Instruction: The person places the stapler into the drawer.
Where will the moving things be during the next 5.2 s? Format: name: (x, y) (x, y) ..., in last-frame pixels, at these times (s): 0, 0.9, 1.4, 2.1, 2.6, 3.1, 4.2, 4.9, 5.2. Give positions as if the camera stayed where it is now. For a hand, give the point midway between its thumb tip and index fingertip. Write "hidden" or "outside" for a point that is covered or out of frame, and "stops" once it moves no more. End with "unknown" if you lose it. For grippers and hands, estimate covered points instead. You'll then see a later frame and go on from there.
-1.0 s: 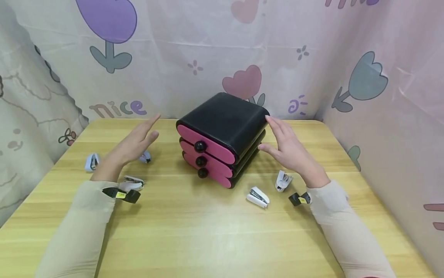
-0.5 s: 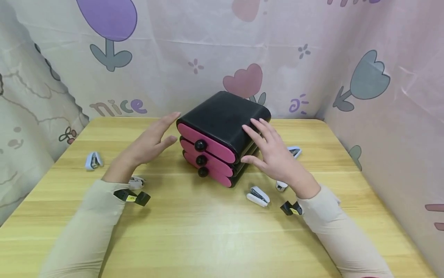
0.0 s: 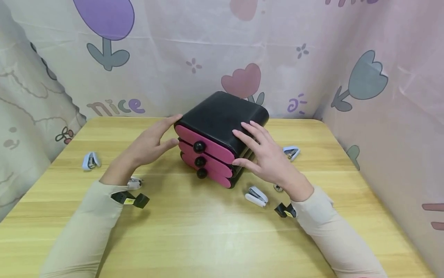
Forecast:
black and pink three-drawer organizer: (221, 137) (218, 138) (215, 139) (214, 138) (218, 129) stops
pink drawer with black knob: (203, 144) (203, 147) (207, 152) (214, 150) (218, 140) (217, 137) (217, 137) (217, 137) (217, 141)
left hand: (176, 127) (190, 128) (188, 134) (186, 137) (190, 124) (190, 114) stops
right hand: (230, 147) (224, 148) (230, 148) (237, 138) (240, 124) (241, 121) (213, 145) (210, 141) (211, 148)

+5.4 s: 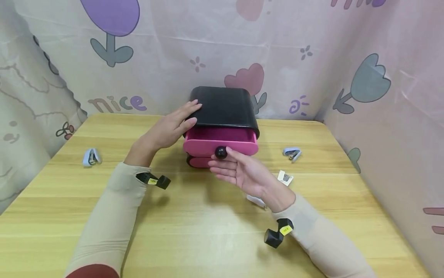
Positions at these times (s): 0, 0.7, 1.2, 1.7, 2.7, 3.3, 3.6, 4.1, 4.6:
white mini stapler: (255, 201) (255, 201) (255, 201) (255, 201) (255, 201) (262, 195) (263, 194) (271, 178) (280, 152)
right hand: (214, 153) (216, 169) (230, 181) (249, 188) (251, 197) (254, 197) (255, 195) (263, 177) (273, 151)

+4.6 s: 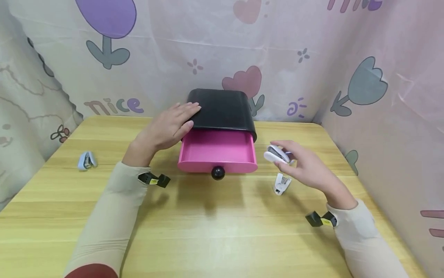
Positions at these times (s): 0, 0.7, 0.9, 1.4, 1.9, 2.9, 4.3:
white mini stapler: (277, 155) (246, 141) (238, 145) (231, 141) stops
right hand: (270, 154) (240, 143) (232, 147) (235, 145) (243, 143) (268, 162) (275, 184)

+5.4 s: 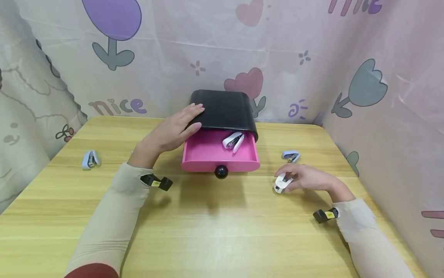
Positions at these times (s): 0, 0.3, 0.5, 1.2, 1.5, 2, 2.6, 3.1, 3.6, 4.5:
white mini stapler: (282, 183) (284, 178) (284, 174) (283, 157) (277, 152) (256, 146) (235, 144) (217, 147) (211, 139) (214, 138)
right hand: (278, 185) (278, 180) (279, 176) (279, 159) (274, 154) (251, 149) (227, 150) (211, 149) (213, 140) (227, 139)

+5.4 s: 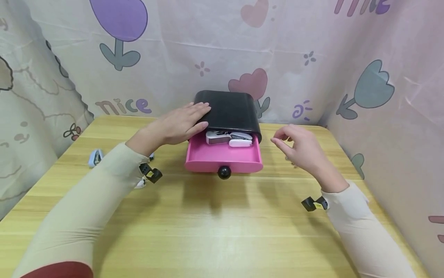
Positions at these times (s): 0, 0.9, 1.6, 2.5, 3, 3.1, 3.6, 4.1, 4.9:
light blue mini stapler: (296, 157) (296, 157) (296, 157) (300, 160) (300, 162) (301, 162) (299, 166) (297, 159) (291, 145)
right hand: (271, 141) (286, 149) (291, 154) (292, 160) (292, 164) (292, 165) (295, 163) (297, 157) (291, 146)

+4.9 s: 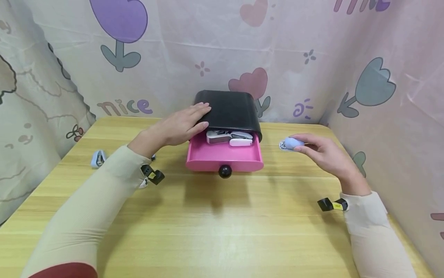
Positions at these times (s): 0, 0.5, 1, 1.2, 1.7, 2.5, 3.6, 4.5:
light blue mini stapler: (291, 144) (273, 142) (248, 148) (245, 148) (241, 143) stops
right hand: (291, 145) (274, 145) (245, 150) (240, 152) (237, 147) (241, 139) (233, 119) (230, 121)

